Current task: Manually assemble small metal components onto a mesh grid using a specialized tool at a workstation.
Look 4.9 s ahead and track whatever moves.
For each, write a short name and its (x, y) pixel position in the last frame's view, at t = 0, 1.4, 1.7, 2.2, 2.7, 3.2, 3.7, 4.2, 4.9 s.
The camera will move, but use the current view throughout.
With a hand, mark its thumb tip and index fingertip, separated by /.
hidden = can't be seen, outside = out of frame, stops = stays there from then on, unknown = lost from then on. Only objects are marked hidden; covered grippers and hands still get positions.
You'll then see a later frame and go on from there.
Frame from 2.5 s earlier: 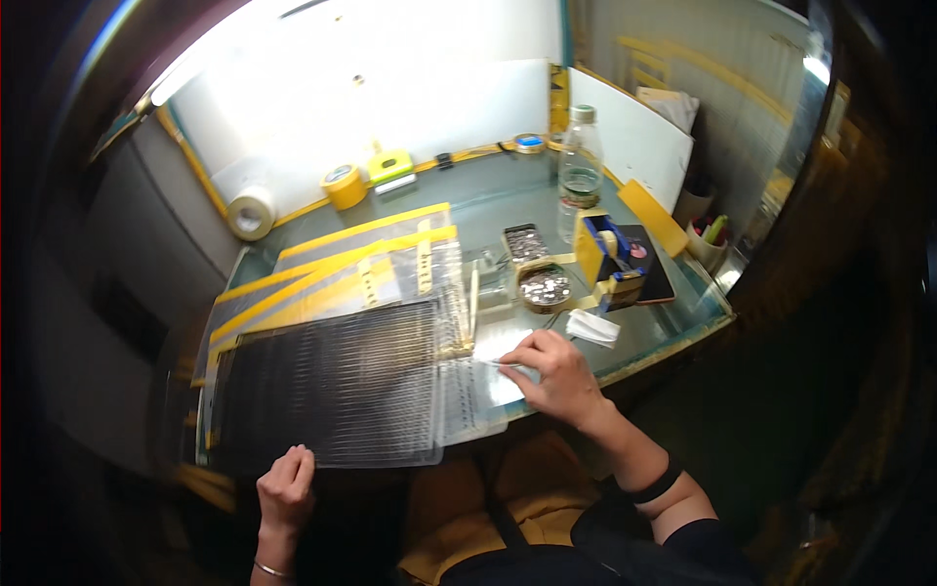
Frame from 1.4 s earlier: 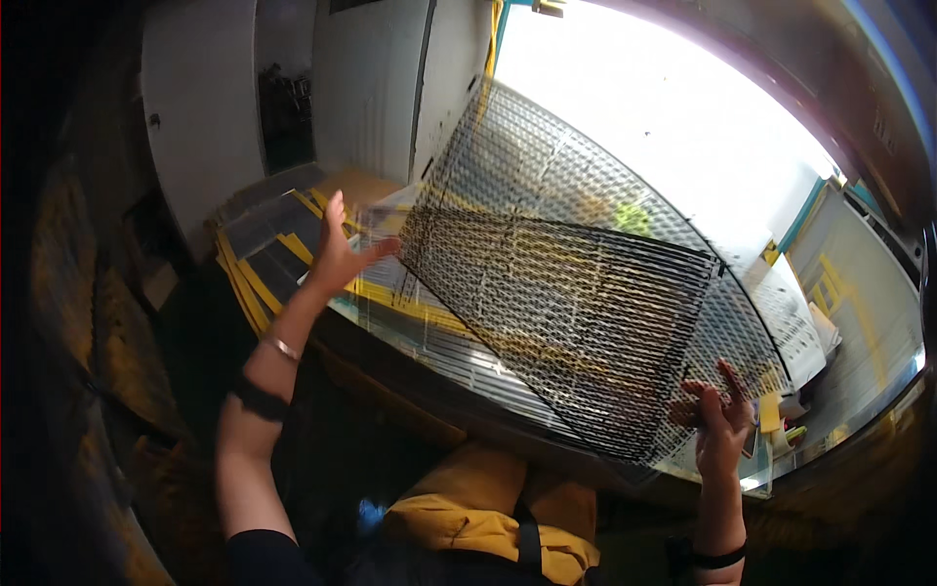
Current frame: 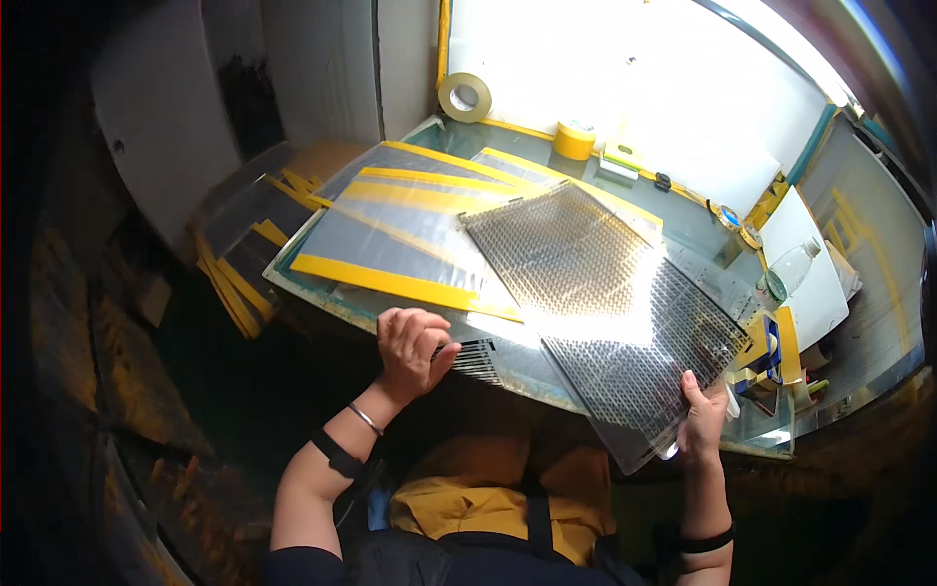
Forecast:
black striped mesh sheet: (603, 315) (606, 242) (585, 278) (597, 247) (598, 260) (776, 276) (715, 298) (559, 420) (571, 437)
yellow-edged plastic sleeve 22003: (410, 242) (410, 242) (410, 242) (410, 242) (410, 242) (410, 242) (462, 247) (402, 253) (424, 274)
left hand: (457, 346)/(440, 336) (421, 155)/(386, 127) (391, 205)/(387, 192) (402, 192)/(406, 187) (404, 238)/(408, 223) (574, 289)/(590, 254) (464, 334)/(468, 333) (380, 345)/(375, 340) (366, 351)/(353, 340)
right hand: (684, 376)/(700, 348) (727, 348)/(734, 325) (724, 363)/(730, 336) (732, 346)/(727, 330) (693, 368)/(689, 351) (807, 434)/(797, 422) (771, 447)/(778, 423) (726, 498)/(723, 474) (705, 504)/(703, 486)

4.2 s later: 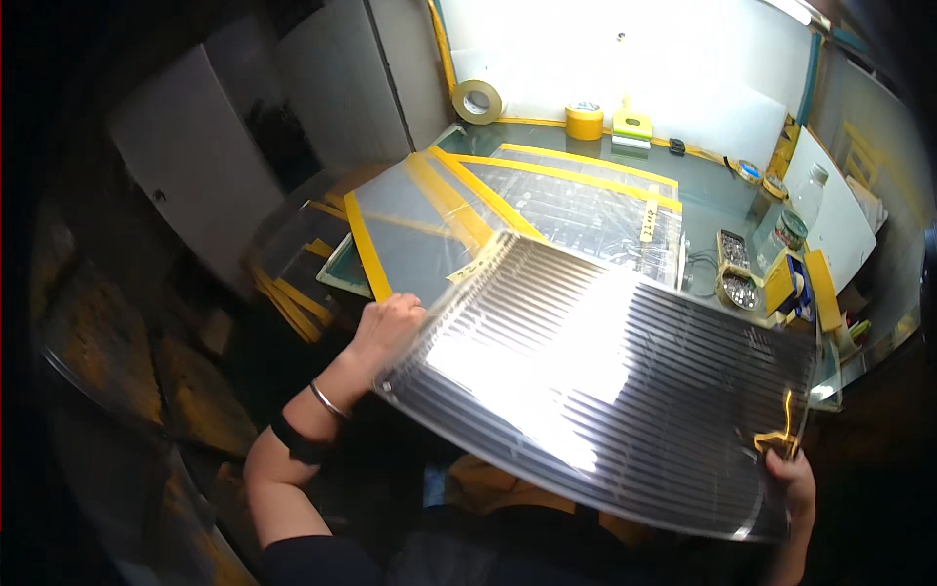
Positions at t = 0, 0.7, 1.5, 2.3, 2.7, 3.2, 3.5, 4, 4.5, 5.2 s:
black striped mesh sheet: (593, 381) (605, 397) (623, 396) (494, 283) (495, 298) (427, 285) (327, 259) (317, 270) hidden hidden
yellow-edged plastic sleeve 22003: (425, 234) (443, 251) (451, 253) (510, 213) (516, 281) (416, 255) (323, 252) (313, 262) hidden hidden
left hand: (421, 322)/(417, 318) (406, 324)/(393, 315) (427, 340)/(424, 341) (593, 363)/(593, 357) (413, 365)/(423, 370) (365, 339)/(369, 327) (276, 289)/(276, 285) (320, 319)/(309, 315) (340, 215)/(340, 206) (638, 273)/(639, 263)
right hand: (766, 454)/(763, 429) (744, 461)/(743, 442) (745, 466)/(746, 444) (580, 358)/(566, 352) (682, 346)/(676, 327) (697, 348)/(697, 338) (703, 335)/(705, 322) (704, 336)/(705, 324) (685, 336)/(685, 328) (681, 330)/(676, 324)

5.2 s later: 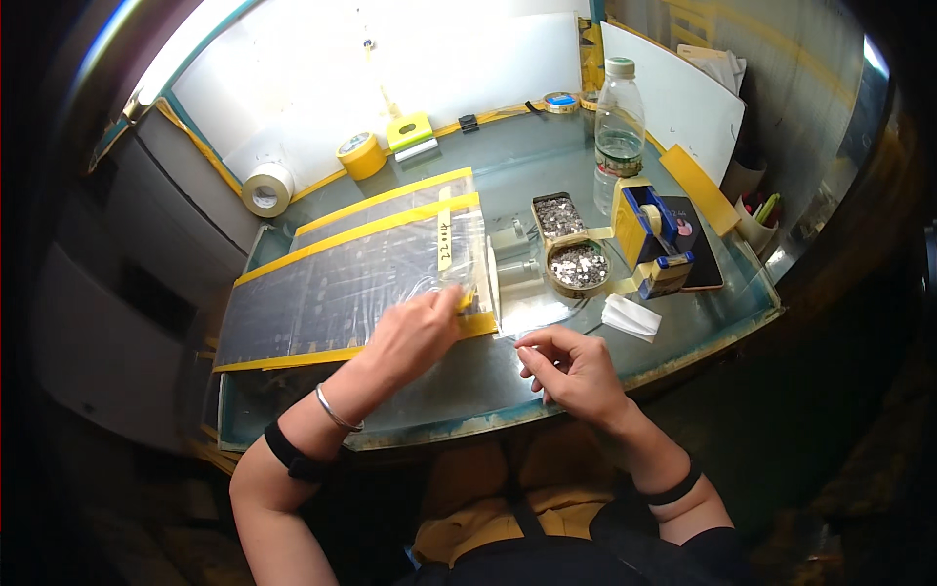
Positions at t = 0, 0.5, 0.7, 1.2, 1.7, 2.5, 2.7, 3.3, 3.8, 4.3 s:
yellow-edged plastic sleeve 22004: (359, 290) (332, 340) (332, 338) (275, 283) (334, 364) (349, 367) (344, 372) (380, 365) (340, 375) (313, 314)
black patterned film sheet: (359, 290) (332, 341) (331, 340) (267, 288) (320, 376) (327, 386) (320, 391) (353, 386) (471, 369) (683, 242)
yellow-edged plastic sleeve with grey sheet: (384, 208) (390, 247) (389, 246) (378, 274) (364, 218) stops
white pen-shaped tool: (493, 286) (493, 286) (493, 286) (493, 286) (501, 254) (529, 249) stops
left hand: (453, 311)/(450, 299) (347, 415)/(347, 396) (383, 416)/(378, 402) (286, 428)/(275, 415) (436, 481)/(402, 447) (426, 483)/(424, 481) (419, 482)/(416, 479) (255, 437)/(267, 432) (180, 427)/(186, 413) (179, 391)/(182, 382)
right hand: (522, 353)/(516, 347) (506, 363)/(503, 353) (449, 430)/(444, 411) (426, 371)/(428, 354) (495, 327)/(489, 300) (482, 397)/(467, 369) (453, 422)/(435, 409) (485, 435)/(478, 416) (727, 381)/(717, 344) (888, 384)/(880, 376)

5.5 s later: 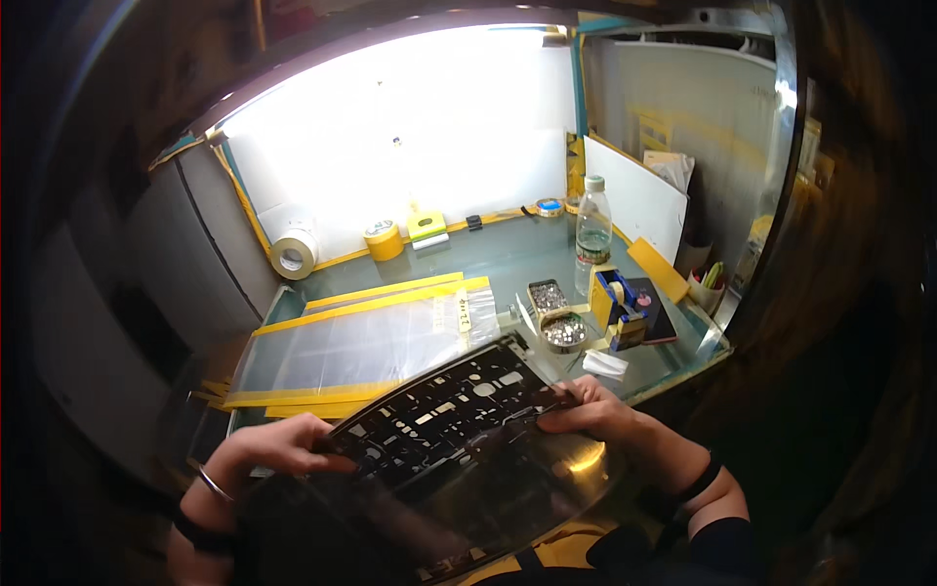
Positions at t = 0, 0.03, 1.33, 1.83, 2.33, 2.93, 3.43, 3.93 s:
black patterned film sheet: (461, 454) (463, 453) (377, 422) (335, 429) (328, 430) (370, 406) stops
white pen-shaped tool: (524, 314) (524, 314) (524, 314) hidden hidden (519, 313) (518, 293) (544, 265)
left hand: (343, 482)/(352, 461) (344, 478)/(353, 458) (231, 464)/(238, 459) (233, 463)/(233, 464) (230, 465)/(228, 461) (370, 441)/(350, 414) (386, 433)/(368, 402) (380, 427)/(362, 399)
right hand: (543, 423)/(521, 405) (542, 423)/(519, 402) (512, 420)/(497, 406) (580, 382)/(573, 360) (584, 378)/(577, 354) (530, 340)/(533, 325) (516, 305)/(516, 300) (531, 270)/(543, 263)

